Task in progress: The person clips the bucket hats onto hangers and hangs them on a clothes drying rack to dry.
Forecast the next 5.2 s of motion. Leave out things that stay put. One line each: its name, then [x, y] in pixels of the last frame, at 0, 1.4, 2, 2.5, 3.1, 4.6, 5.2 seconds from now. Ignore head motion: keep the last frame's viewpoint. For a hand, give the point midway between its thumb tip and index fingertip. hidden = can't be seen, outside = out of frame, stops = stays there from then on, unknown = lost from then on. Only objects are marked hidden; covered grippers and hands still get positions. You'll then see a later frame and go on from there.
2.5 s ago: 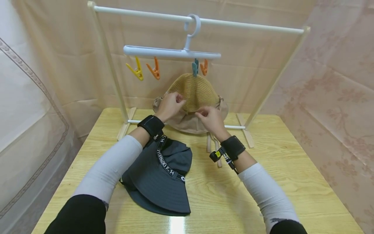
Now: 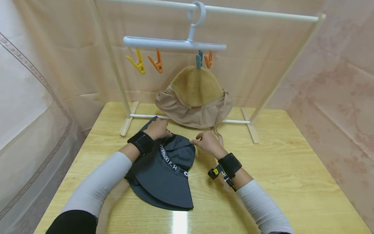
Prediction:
dark gray bucket hat with lettered band: [165, 166] [165, 166] [163, 167] [164, 167] [165, 164] [178, 153] [178, 148]
left hand: [171, 131] [170, 138] [170, 139] [169, 139] [170, 134] [179, 122] [176, 117]
right hand: [193, 140] [188, 150] [186, 154] [185, 152] [184, 145] [190, 131] [194, 131]

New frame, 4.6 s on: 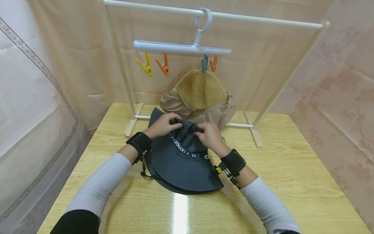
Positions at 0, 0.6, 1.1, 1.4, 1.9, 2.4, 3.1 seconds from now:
dark gray bucket hat with lettered band: [182, 154] [182, 149] [181, 145] [181, 142] [184, 138] [184, 136] [185, 131]
left hand: [183, 124] [180, 118] [178, 114] [177, 111] [177, 106] [178, 100] [172, 85]
right hand: [194, 133] [197, 133] [193, 128] [190, 120] [187, 113] [187, 109] [186, 105]

